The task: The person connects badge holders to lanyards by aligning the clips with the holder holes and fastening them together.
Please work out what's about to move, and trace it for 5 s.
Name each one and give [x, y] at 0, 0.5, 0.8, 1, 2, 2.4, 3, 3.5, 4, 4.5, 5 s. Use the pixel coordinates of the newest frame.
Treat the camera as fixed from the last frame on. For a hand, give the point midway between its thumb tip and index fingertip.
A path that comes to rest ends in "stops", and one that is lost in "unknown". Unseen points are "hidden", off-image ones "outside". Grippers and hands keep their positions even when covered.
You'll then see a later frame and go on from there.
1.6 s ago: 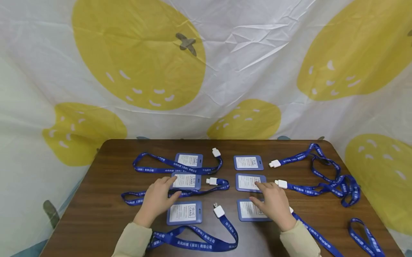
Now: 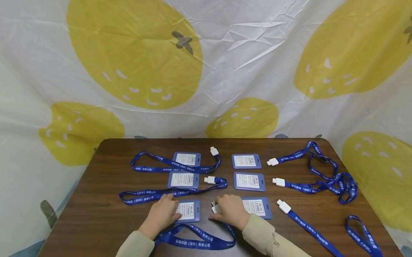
right hand: [210, 206] [212, 203] [212, 201] [209, 199] [209, 199] [208, 200] [206, 202] [202, 203] stops

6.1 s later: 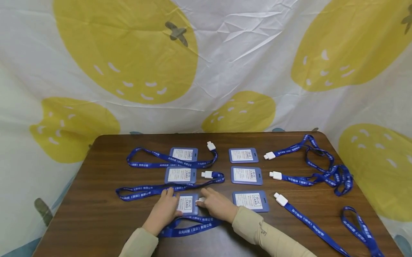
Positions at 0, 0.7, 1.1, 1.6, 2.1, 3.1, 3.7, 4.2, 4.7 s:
left hand: [180, 199] [180, 199] [180, 199] [174, 189] [170, 185] [171, 189] [170, 189] [171, 184] [173, 172]
right hand: [197, 198] [199, 197] [207, 196] [211, 189] [213, 180] [203, 170] stops

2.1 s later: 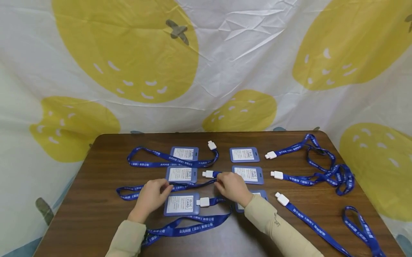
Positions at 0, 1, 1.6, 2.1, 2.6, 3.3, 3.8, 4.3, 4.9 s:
left hand: [170, 185] [171, 188] [171, 189] [172, 184] [173, 172] [176, 169] [179, 172] stops
right hand: [214, 180] [204, 169] [206, 171] [205, 172] [205, 171] [205, 171] stops

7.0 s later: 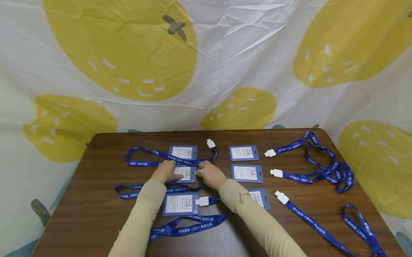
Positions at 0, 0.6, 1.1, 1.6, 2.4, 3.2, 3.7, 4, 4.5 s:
blue lanyard with white clip: [169, 157] [169, 157] [169, 157] [169, 157] [169, 157] [169, 157] [174, 160] [179, 162] [181, 163]
left hand: [179, 169] [179, 169] [179, 170] [178, 172] [172, 161] [168, 163] [171, 162] [175, 156] [177, 148]
right hand: [196, 171] [194, 172] [195, 171] [199, 172] [211, 159] [204, 148] [204, 151] [204, 152] [203, 155]

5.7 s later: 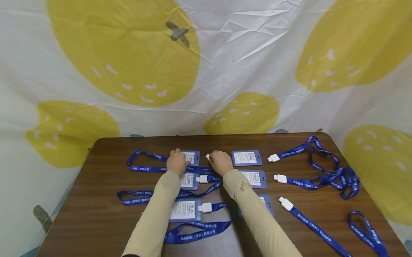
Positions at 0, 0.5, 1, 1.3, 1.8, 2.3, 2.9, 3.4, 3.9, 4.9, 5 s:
right hand: [207, 158] [208, 160] [205, 158] [204, 157] [202, 158] [199, 157] stops

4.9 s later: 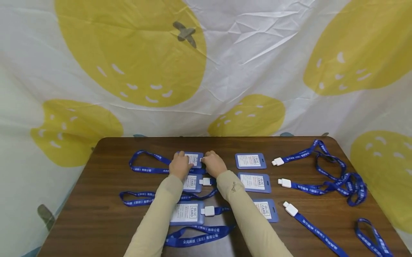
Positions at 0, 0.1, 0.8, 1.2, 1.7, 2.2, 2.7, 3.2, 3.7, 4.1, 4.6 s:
blue lanyard with white clip: [165, 166] [166, 166] [166, 167] [167, 169] [176, 181] stops
left hand: [189, 160] [189, 160] [189, 159] [193, 155] [193, 159] [191, 168] [200, 184] [208, 208] [210, 216] [212, 218] [214, 218]
right hand: [202, 160] [202, 160] [204, 156] [205, 158] [211, 166] [227, 173] [241, 188] [249, 205] [264, 210] [277, 206] [279, 203]

